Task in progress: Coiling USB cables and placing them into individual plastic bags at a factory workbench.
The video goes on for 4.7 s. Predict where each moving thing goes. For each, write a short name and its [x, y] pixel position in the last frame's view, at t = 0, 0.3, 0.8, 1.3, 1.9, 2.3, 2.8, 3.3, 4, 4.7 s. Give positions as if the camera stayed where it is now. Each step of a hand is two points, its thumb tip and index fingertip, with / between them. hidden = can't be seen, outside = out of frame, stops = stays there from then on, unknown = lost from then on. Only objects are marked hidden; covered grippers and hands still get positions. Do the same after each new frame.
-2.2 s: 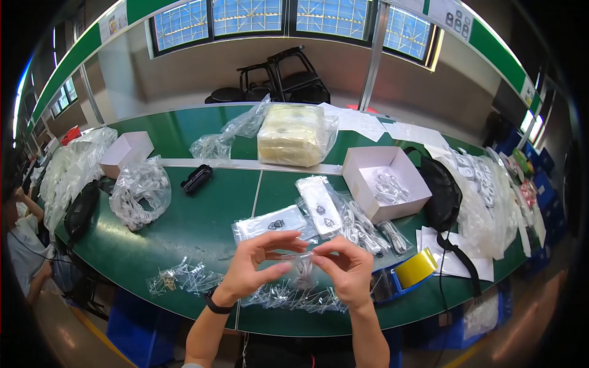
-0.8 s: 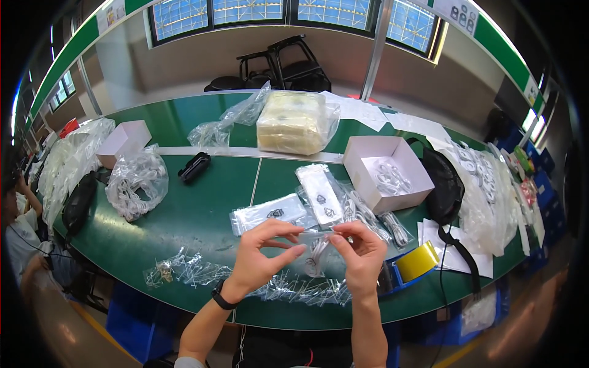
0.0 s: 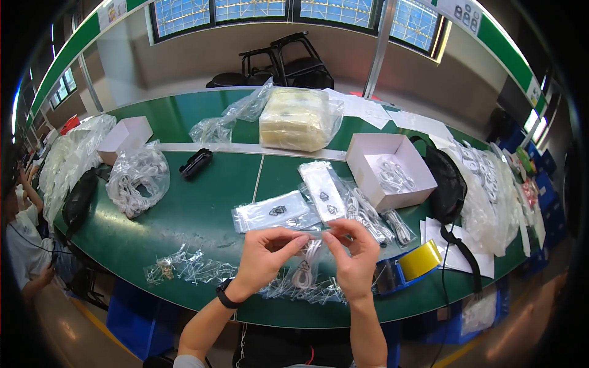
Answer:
clear bag with coiled white cable: [306, 264] [300, 258] [394, 174] hidden hidden hidden hidden hidden hidden hidden
clear bag with coiled white cable: hidden hidden hidden [354, 210] [298, 203] [251, 191] [263, 190] [252, 219] [240, 216] [245, 220]
left hand: [302, 240]/[306, 235] [301, 241]/[305, 233] [294, 232]/[299, 227] [289, 226]/[293, 220] [293, 211]/[295, 192] [260, 188]/[265, 179] [258, 189]/[268, 190] [244, 195]/[249, 189] [249, 202]/[247, 193] [253, 206]/[250, 197]
right hand: [325, 236]/[329, 224] [315, 242]/[314, 236] [379, 192]/[391, 181] [351, 221]/[359, 217] [310, 236]/[303, 220] [267, 214]/[264, 193] [263, 174]/[266, 179] [259, 185]/[261, 180] [254, 198]/[251, 190] [259, 200]/[260, 197]

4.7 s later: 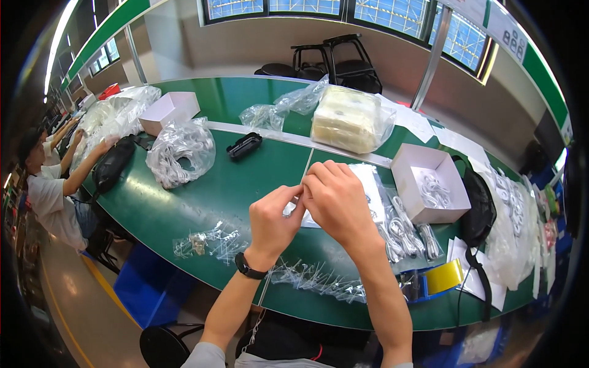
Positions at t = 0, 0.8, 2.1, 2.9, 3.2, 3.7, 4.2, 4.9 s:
clear bag with coiled white cable: [293, 208] [295, 208] [253, 184] [292, 223] [305, 238] [319, 249] [331, 249] [319, 243]
left hand: [303, 196]/[302, 187] [289, 187]/[291, 185] [252, 174]/[253, 173] [292, 205]/[291, 202] [301, 217]/[300, 214] [314, 237]/[317, 226] [317, 243]/[319, 239] [309, 228]/[314, 222]
right hand: [310, 191]/[312, 189] [373, 169]/[365, 168] [298, 281]/[296, 264] [298, 231]/[306, 211] [318, 232]/[321, 229] [329, 239]/[340, 242] [348, 231]/[354, 237] [340, 237]/[339, 230]

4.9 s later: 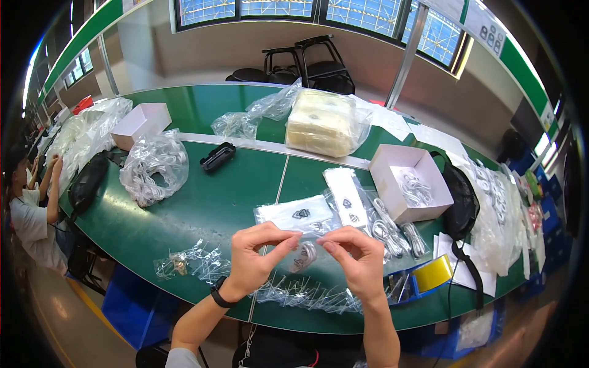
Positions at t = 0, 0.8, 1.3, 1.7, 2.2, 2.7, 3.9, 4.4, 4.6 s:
clear bag with coiled white cable: [304, 256] [307, 274] [308, 261] [307, 273] [416, 187] hidden hidden hidden hidden
clear bag with coiled white cable: hidden hidden hidden hidden hidden [372, 245] [289, 254] stops
left hand: [292, 241]/[297, 234] [279, 272]/[293, 272] [301, 267]/[301, 254] [305, 258]/[309, 251] [306, 250]/[308, 249] [306, 250]/[309, 244] [289, 235]/[293, 223] [295, 238]/[297, 227] [296, 243]/[299, 233]
right hand: [325, 247]/[323, 240] [331, 262]/[324, 263] [320, 261]/[321, 251] [318, 262]/[321, 250] [407, 204]/[416, 196] [369, 241]/[376, 239] [300, 247]/[293, 232] [304, 236]/[303, 224] [308, 238]/[307, 228]

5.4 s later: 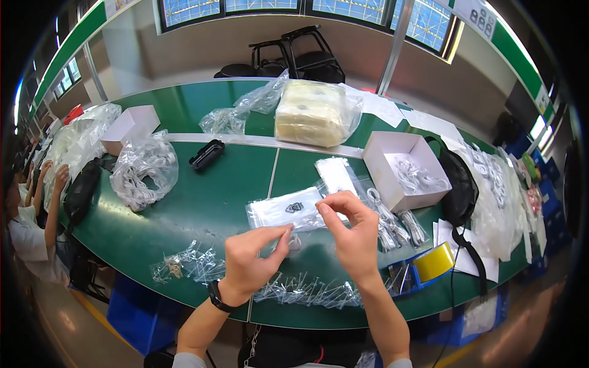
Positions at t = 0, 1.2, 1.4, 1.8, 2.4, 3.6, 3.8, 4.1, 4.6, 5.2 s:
clear bag with coiled white cable: [294, 241] [291, 249] [294, 247] [293, 250] [289, 248] [317, 261] [305, 263] [317, 263] [326, 263] [321, 268]
left hand: [285, 234]/[288, 228] [279, 235]/[284, 238] [281, 236]/[285, 234] [280, 236]/[283, 239] [279, 233]/[283, 232] [299, 253]/[304, 247] [290, 248]/[293, 241] [309, 257]/[312, 246] [306, 254]/[316, 244] [305, 257]/[314, 254]
right hand: [323, 208]/[321, 205] [407, 285]/[409, 283] [395, 299]/[397, 297] [385, 309]/[385, 306] [400, 307]/[399, 309] [337, 246]/[335, 243] [328, 249]/[327, 243] [346, 255]/[343, 245] [354, 253]/[348, 243] [351, 253]/[343, 247]

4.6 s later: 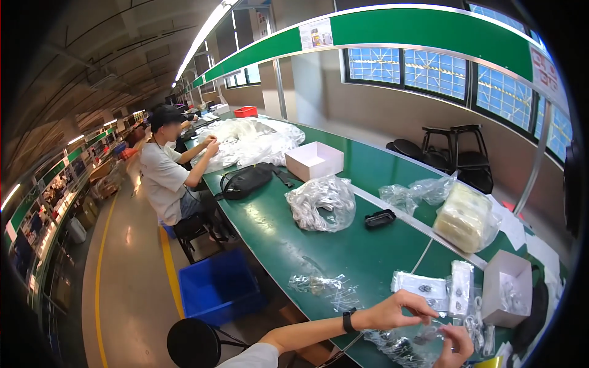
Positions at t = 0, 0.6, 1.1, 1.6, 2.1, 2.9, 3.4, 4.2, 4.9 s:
clear bag with coiled white cable: [427, 333] [424, 334] [427, 327] [424, 311] [426, 331] [525, 282] hidden hidden hidden
clear bag with coiled white cable: hidden hidden hidden hidden hidden hidden [472, 308] [422, 299] [425, 313]
left hand: [421, 320]/[432, 315] [420, 322]/[427, 321] [424, 320]/[430, 314] [420, 304]/[431, 286] [424, 319]/[427, 317] [431, 291]/[432, 292] [429, 297]/[430, 297] [431, 283]/[438, 285] [432, 299]/[435, 299]
right hand: [447, 335]/[448, 325] [447, 332]/[445, 325] [445, 324]/[448, 317] [439, 312]/[445, 306] [442, 330]/[447, 324] [533, 276]/[535, 277] [470, 310]/[469, 312] [415, 310]/[427, 308] [445, 302]/[451, 299]

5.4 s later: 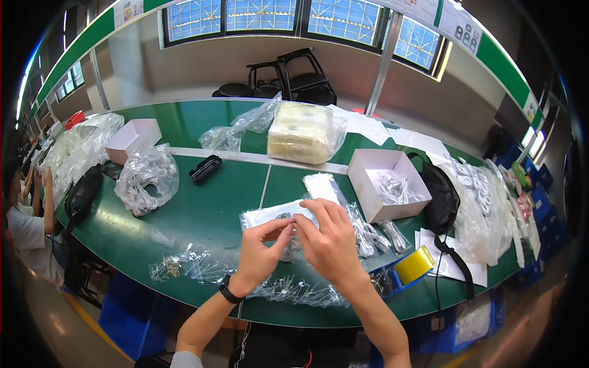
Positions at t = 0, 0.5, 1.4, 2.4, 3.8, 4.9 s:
clear bag with coiled white cable: [290, 241] [295, 246] [295, 251] [293, 251] [318, 260] [308, 256]
left hand: [290, 229]/[293, 221] [295, 236]/[296, 230] [283, 235]/[287, 235] [283, 237]/[286, 237] [302, 254]/[306, 245] [298, 246]/[299, 245]
right hand: [301, 229]/[300, 216] [308, 227]/[309, 223] [404, 284]/[405, 279] [371, 314]/[373, 304] [337, 252]/[334, 248] [330, 246]/[329, 235]

